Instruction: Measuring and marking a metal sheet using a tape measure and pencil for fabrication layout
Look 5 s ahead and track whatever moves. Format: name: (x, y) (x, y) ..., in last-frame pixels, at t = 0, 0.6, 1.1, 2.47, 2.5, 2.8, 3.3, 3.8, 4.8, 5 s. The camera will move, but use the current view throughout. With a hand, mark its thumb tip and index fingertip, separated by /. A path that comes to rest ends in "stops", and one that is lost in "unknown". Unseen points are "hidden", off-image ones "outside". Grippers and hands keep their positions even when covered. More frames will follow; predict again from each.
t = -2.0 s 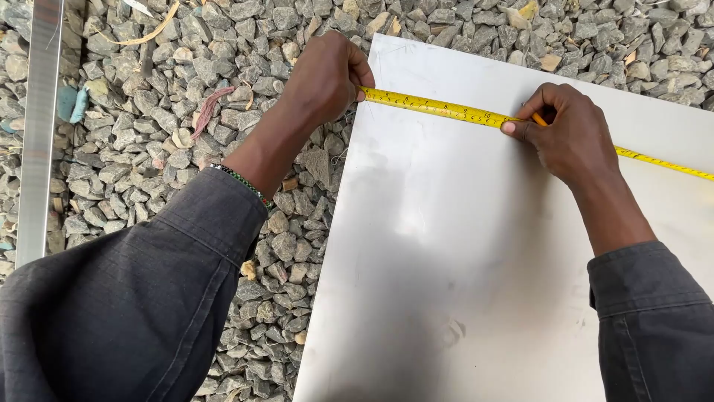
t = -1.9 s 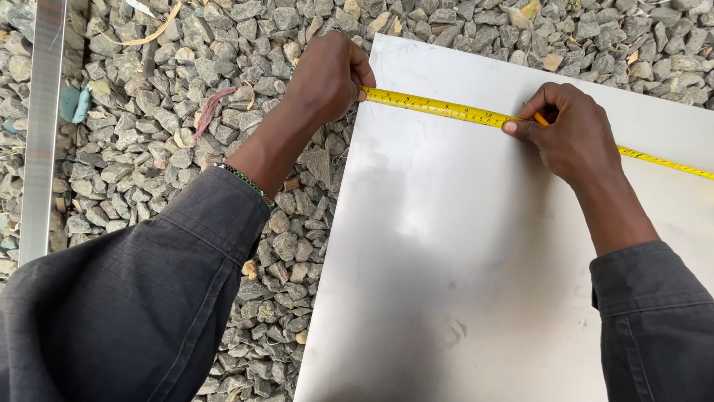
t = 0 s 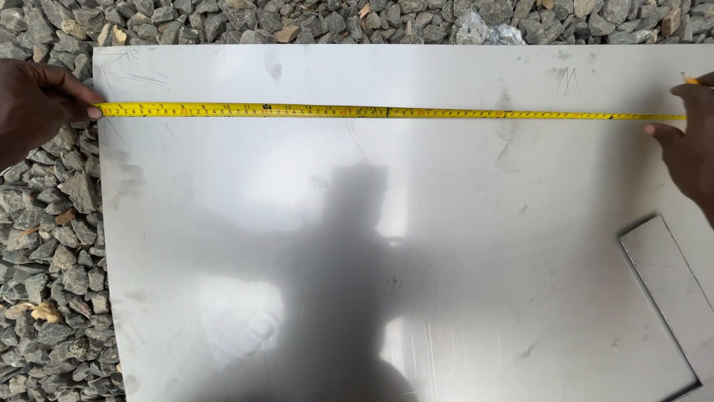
yellow tape measure: (396, 112) (358, 111) (345, 111) (346, 109) (348, 109) (360, 107) (369, 107) stops
orange pencil: (692, 80) (521, 98) (537, 98) (520, 95) (521, 95) (536, 106) (567, 129) (526, 115) (522, 118) (520, 118)
left hand: (103, 111)/(97, 108) (99, 110)/(99, 113) (79, 109)/(96, 119) (443, 105)/(454, 98) (465, 101)/(476, 94) (484, 105)/(511, 110) (485, 101)/(503, 109) (479, 107)/(513, 84) (474, 112)/(507, 92) (473, 111)/(507, 93)
right hand: (650, 121)/(676, 89) (502, 115)/(497, 104) (509, 114)/(515, 106) (512, 109)/(510, 106) (512, 109)/(510, 106) (517, 107)/(513, 107) (548, 125)/(545, 121) (517, 111)/(506, 111) stops

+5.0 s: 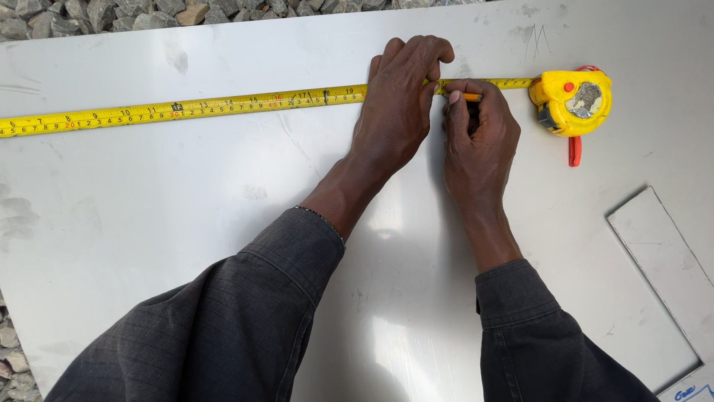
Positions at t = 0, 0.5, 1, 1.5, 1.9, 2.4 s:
orange pencil: (470, 97) (469, 97) (476, 91) (470, 91) (515, 90) (520, 209)
left hand: (416, 93)/(450, 68) (416, 91)/(447, 71) (419, 92)/(447, 71) (419, 91)/(447, 70) (418, 91)/(445, 73) (428, 85)/(451, 66)
right hand: (460, 94)/(448, 92) (459, 91)/(448, 92) (464, 87)/(450, 89) (456, 88)/(444, 92) (510, 98)/(503, 129) (514, 215)/(500, 206)

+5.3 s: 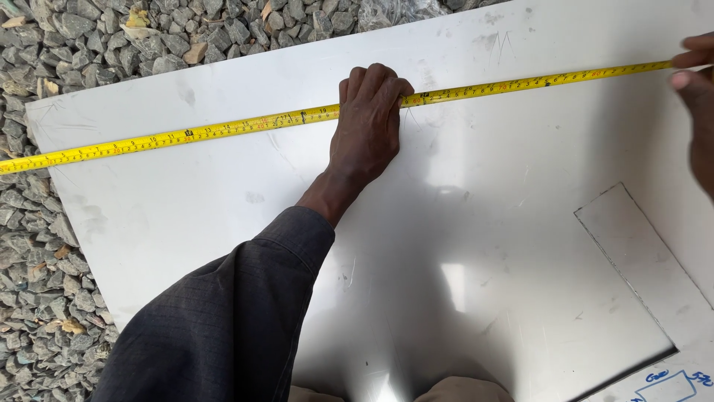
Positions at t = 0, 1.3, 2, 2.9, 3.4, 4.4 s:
yellow tape measure: (324, 114) (274, 118) stops
orange pencil: hidden (440, 104) (456, 114) (441, 112) stops
right hand: (677, 74)/(688, 47) (425, 100)/(418, 99) (445, 117)/(431, 115) (431, 105)/(424, 106) (427, 105)/(420, 112) (426, 106)/(424, 109)

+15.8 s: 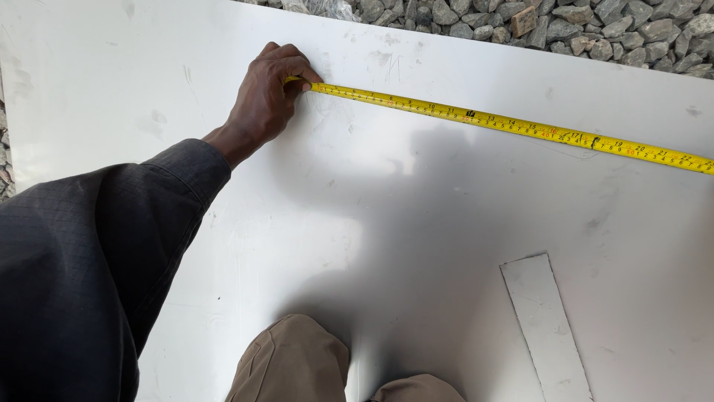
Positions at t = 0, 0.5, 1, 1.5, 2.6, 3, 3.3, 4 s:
yellow tape measure: (496, 122) (507, 122) (515, 125) (536, 129) (553, 128) (545, 126) (557, 128) (571, 126)
left hand: (302, 84)/(320, 84) (307, 83)/(328, 80) (304, 85)/(327, 85) (352, 100)/(392, 73) (657, 172)/(691, 182) (636, 148)/(660, 146) (685, 144)/(685, 149) (687, 139)/(695, 150)

